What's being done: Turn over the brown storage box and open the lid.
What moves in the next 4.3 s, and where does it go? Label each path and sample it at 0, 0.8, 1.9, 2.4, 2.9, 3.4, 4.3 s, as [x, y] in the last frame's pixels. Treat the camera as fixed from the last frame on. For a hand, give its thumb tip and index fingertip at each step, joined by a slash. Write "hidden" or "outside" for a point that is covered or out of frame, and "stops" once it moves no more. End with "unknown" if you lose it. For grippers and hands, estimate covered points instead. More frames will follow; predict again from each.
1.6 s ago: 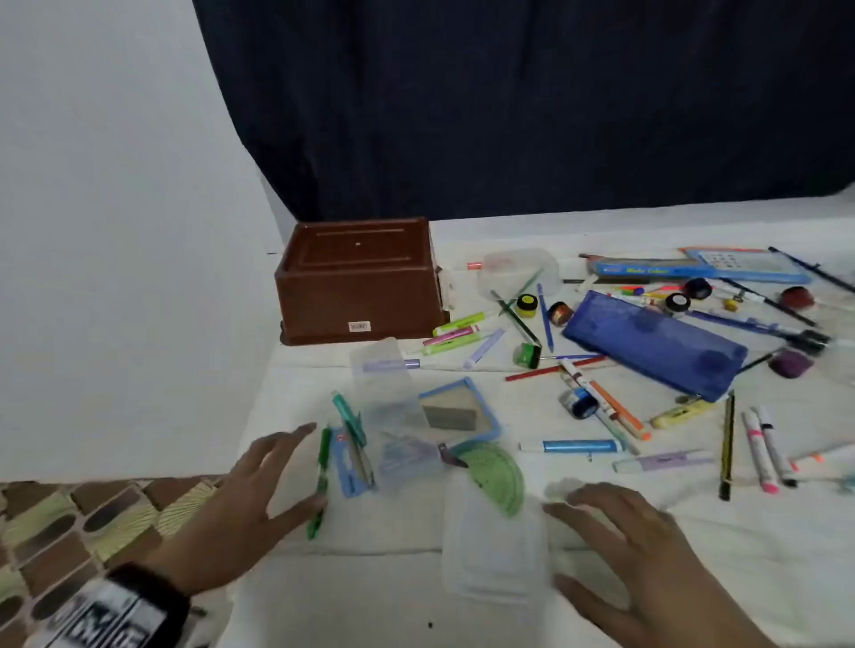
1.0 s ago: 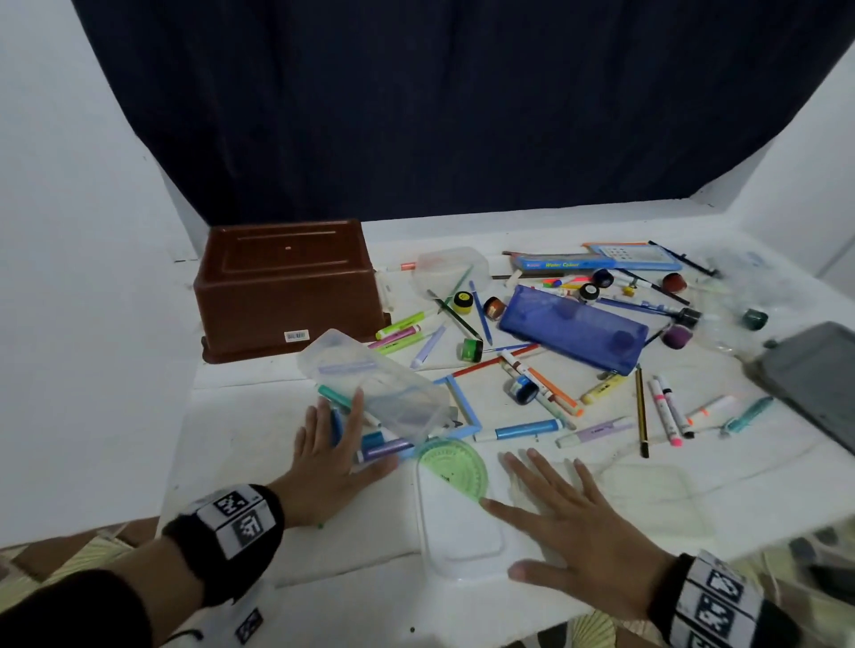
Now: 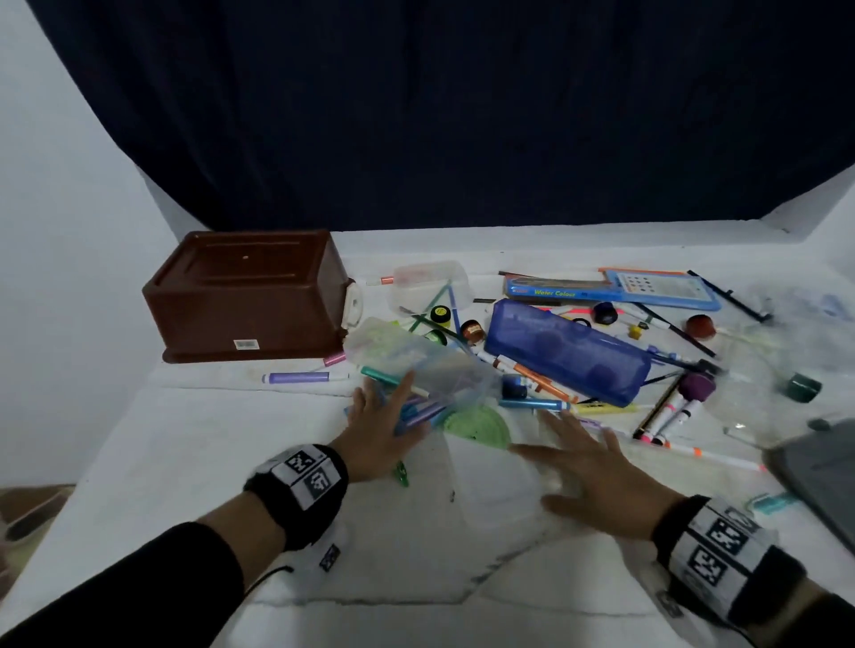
brown storage box: [250, 295] [250, 295] [250, 295] [250, 295] [262, 301] [249, 333] [242, 451]
long transparent plastic box: [421, 363] [426, 352] [457, 353] stops
white container lid: [494, 478] [488, 506] [496, 487] hidden hidden hidden [493, 473]
green pen: [399, 468] [416, 453] [430, 426] stops
teal-capped marker: [391, 381] [407, 387] [436, 383] stops
blue pen package: [421, 408] [397, 415] [414, 393] [397, 401] stops
left hand: [431, 425]/[413, 371] [408, 411]/[384, 346] [401, 407]/[386, 364] [183, 301]/[176, 257] [146, 275]/[153, 257] [108, 366]/[71, 286] outside
right hand: [538, 497]/[510, 442] [432, 456]/[430, 382] [449, 409]/[458, 391] [325, 295]/[330, 277] [292, 278]/[310, 282] [245, 297]/[294, 247] [276, 425]/[307, 383]

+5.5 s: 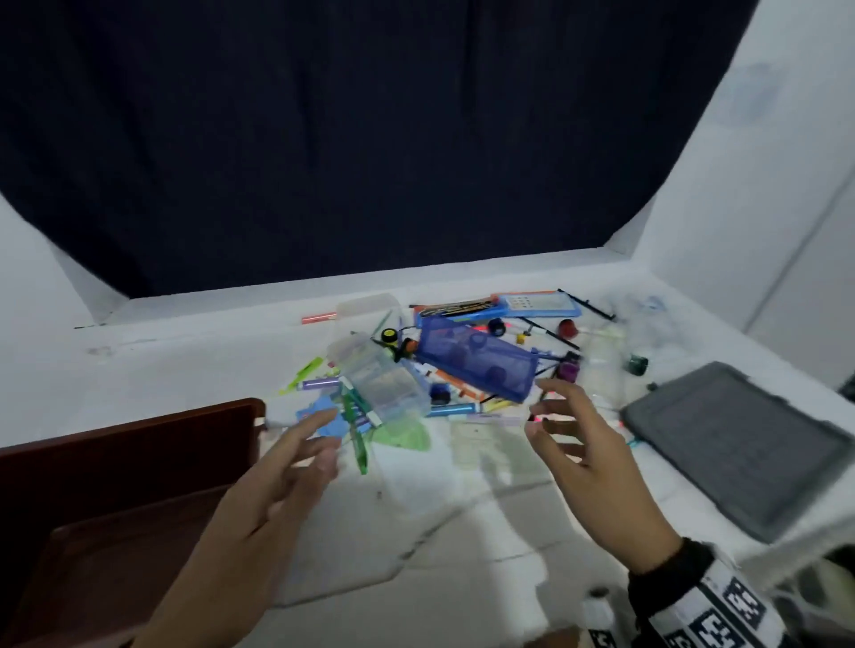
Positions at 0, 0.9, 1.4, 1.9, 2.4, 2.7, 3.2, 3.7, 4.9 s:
gray storage box lid: [739, 445] [731, 449] [713, 415] [680, 384] [574, 322] [444, 336] [252, 320] [121, 337] [159, 406]
left hand: [332, 471]/[349, 413] [678, 446]/[672, 402] [670, 399]/[668, 372] [602, 354]/[597, 361] [479, 345]/[507, 343] [349, 439]/[300, 369] [88, 385]/[12, 306] outside outside
right hand: [532, 426]/[535, 386] [740, 387]/[753, 386] [723, 354]/[729, 356] [698, 320]/[722, 327] [668, 284]/[642, 282] [567, 329]/[563, 309] [388, 344]/[388, 316] [234, 297]/[227, 303] [212, 386]/[224, 354]

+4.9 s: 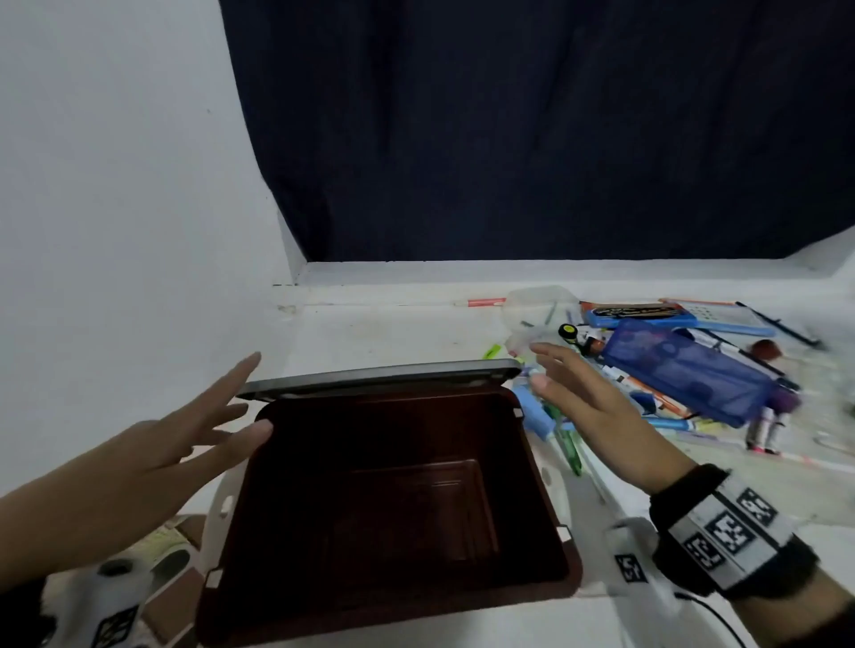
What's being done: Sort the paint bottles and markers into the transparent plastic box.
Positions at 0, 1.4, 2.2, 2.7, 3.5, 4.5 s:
long transparent plastic box: hidden [603, 361] [798, 369] outside outside outside
long transparent box lid: hidden [745, 471] outside outside outside outside
left hand: [252, 446]/[265, 381] [633, 418]/[625, 397] [771, 348]/[765, 341] [793, 514]/[787, 492] outside/[771, 491] [828, 566]/[748, 480]
right hand: [537, 380]/[523, 345] [763, 498]/[723, 436] outside outside outside outside/[848, 454]

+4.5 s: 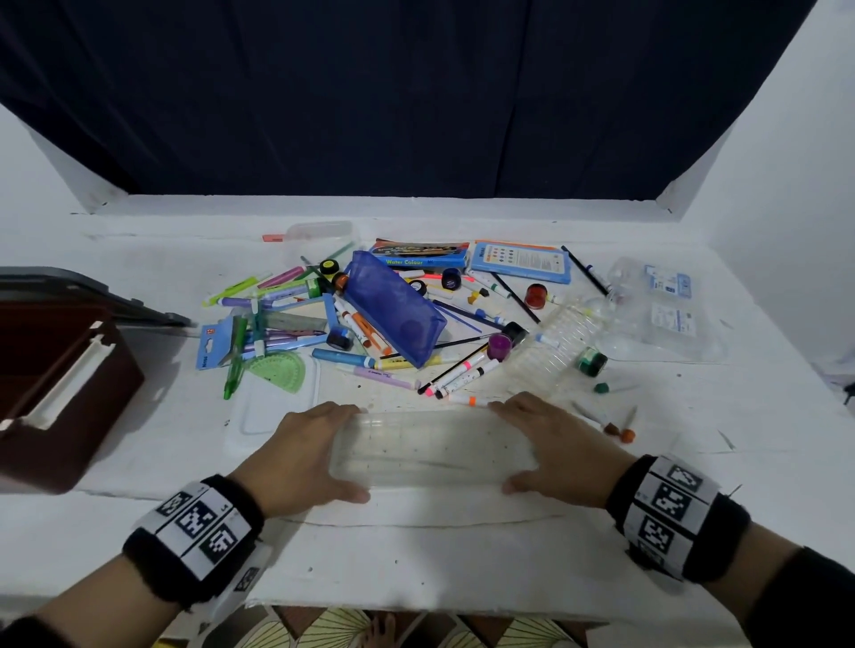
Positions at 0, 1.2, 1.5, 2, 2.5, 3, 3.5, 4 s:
long transparent plastic box: [430, 448] [437, 396] [436, 396] [452, 395] [464, 399] [492, 383] [446, 382] [450, 381]
long transparent box lid: [430, 465] [438, 414] [437, 414] hidden hidden hidden hidden hidden
clear hinged marker case: [661, 299] [661, 299] [661, 299] [661, 299] [661, 299] [661, 299] [662, 282] [673, 250]
teal mechanical pencil: [563, 451] [563, 451] [563, 451] [563, 451] [570, 453] [572, 420] [576, 395] [576, 395]
pink pencil lead case: [637, 476] [637, 476] [637, 476] [637, 476] [605, 469] [614, 426] [621, 393] [621, 393]
left hand: [373, 497]/[366, 413] [373, 431]/[379, 358] [372, 432]/[381, 355] [411, 425]/[415, 350] [459, 420]/[464, 368] [504, 375]/[500, 345] [544, 386]/[520, 362] [545, 386]/[528, 361]
right hand: [494, 486]/[485, 396] [496, 432]/[495, 366] [494, 434]/[493, 362] [613, 431]/[608, 392] [613, 480]/[602, 460] [606, 415]/[602, 398] [656, 344]/[650, 290] [713, 254]/[700, 227]

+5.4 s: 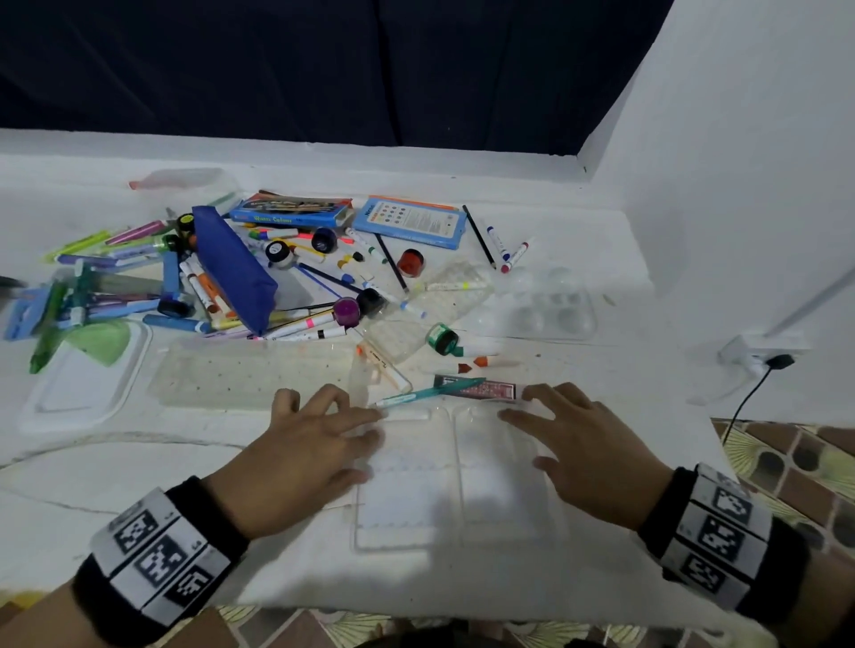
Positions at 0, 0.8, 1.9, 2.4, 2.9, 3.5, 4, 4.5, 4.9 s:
clear hinged marker case: [454, 478] [455, 423] [446, 431] stops
white marker with red ends: [514, 257] [514, 257] [513, 255] [598, 228] [594, 243] [462, 375] [413, 416] [404, 421] [400, 422]
white marker with dark blue ends: [497, 242] [497, 242] [497, 242] [509, 215] [524, 180] [367, 387] [388, 402] [385, 411] [385, 421]
left hand: [358, 497]/[372, 460] [362, 426]/[402, 382] [466, 209]/[474, 207] [516, 245]/[505, 238] [514, 197]/[533, 164] [367, 419]/[384, 346] [401, 426]/[400, 392] [394, 450]/[378, 437] [376, 452]/[381, 416]
right hand: [531, 466]/[499, 409] [525, 397]/[500, 352] [534, 245]/[525, 237] [605, 229]/[608, 235] [624, 251]/[607, 243] [470, 367]/[469, 340] [409, 405]/[413, 374] [399, 421]/[403, 368] [391, 435]/[394, 374]

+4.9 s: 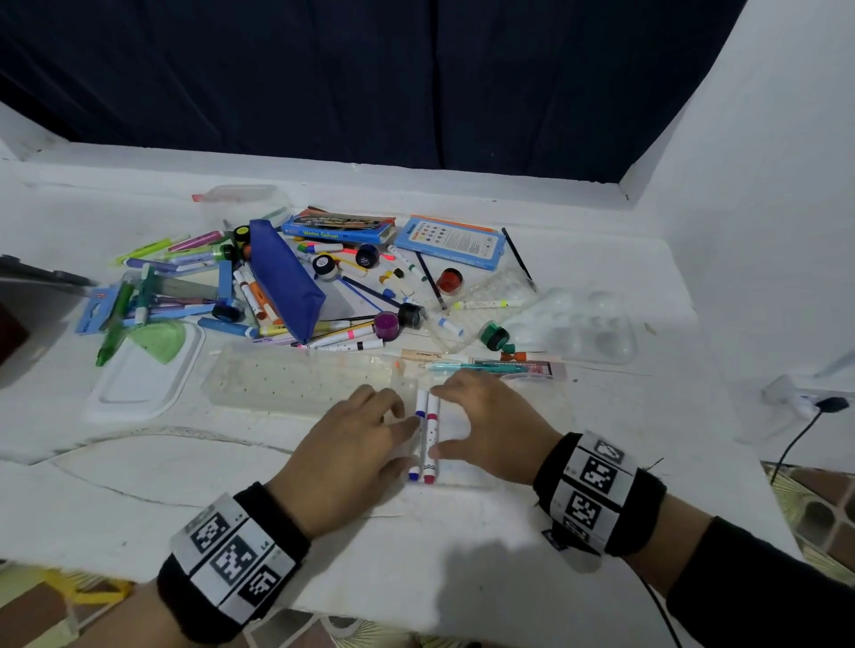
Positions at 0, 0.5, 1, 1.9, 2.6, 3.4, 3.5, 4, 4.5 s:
white marker with red ends: [432, 438] [430, 439] [422, 456] stops
white marker with dark blue ends: [417, 436] [419, 432] [409, 456] stops
white marker with light blue ends: [446, 325] [446, 325] [446, 325] [446, 325] [449, 328] [446, 288] [451, 341] [444, 435] [440, 446]
white marker with yellow ends: [484, 305] [484, 305] [484, 305] [484, 305] [484, 305] [536, 285] [546, 303] [475, 428] [456, 442]
clear ribbed marker tray: [481, 309] [481, 309] [481, 309] [473, 313] [525, 253] [536, 256] stops
left hand: [411, 466]/[417, 430] [408, 484]/[405, 432] [418, 462]/[424, 419] [412, 293]/[425, 298] [439, 314]/[436, 313] [452, 284]/[454, 233] [458, 334]/[462, 282] [470, 432]/[462, 388] [448, 461]/[443, 409]
right hand: [426, 450]/[431, 390] [421, 467]/[432, 415] [438, 440]/[433, 405] [517, 305]/[475, 274] [499, 278]/[492, 267] [526, 298]/[532, 288] [526, 325]/[538, 326] [470, 419]/[476, 380] [452, 443]/[450, 392]

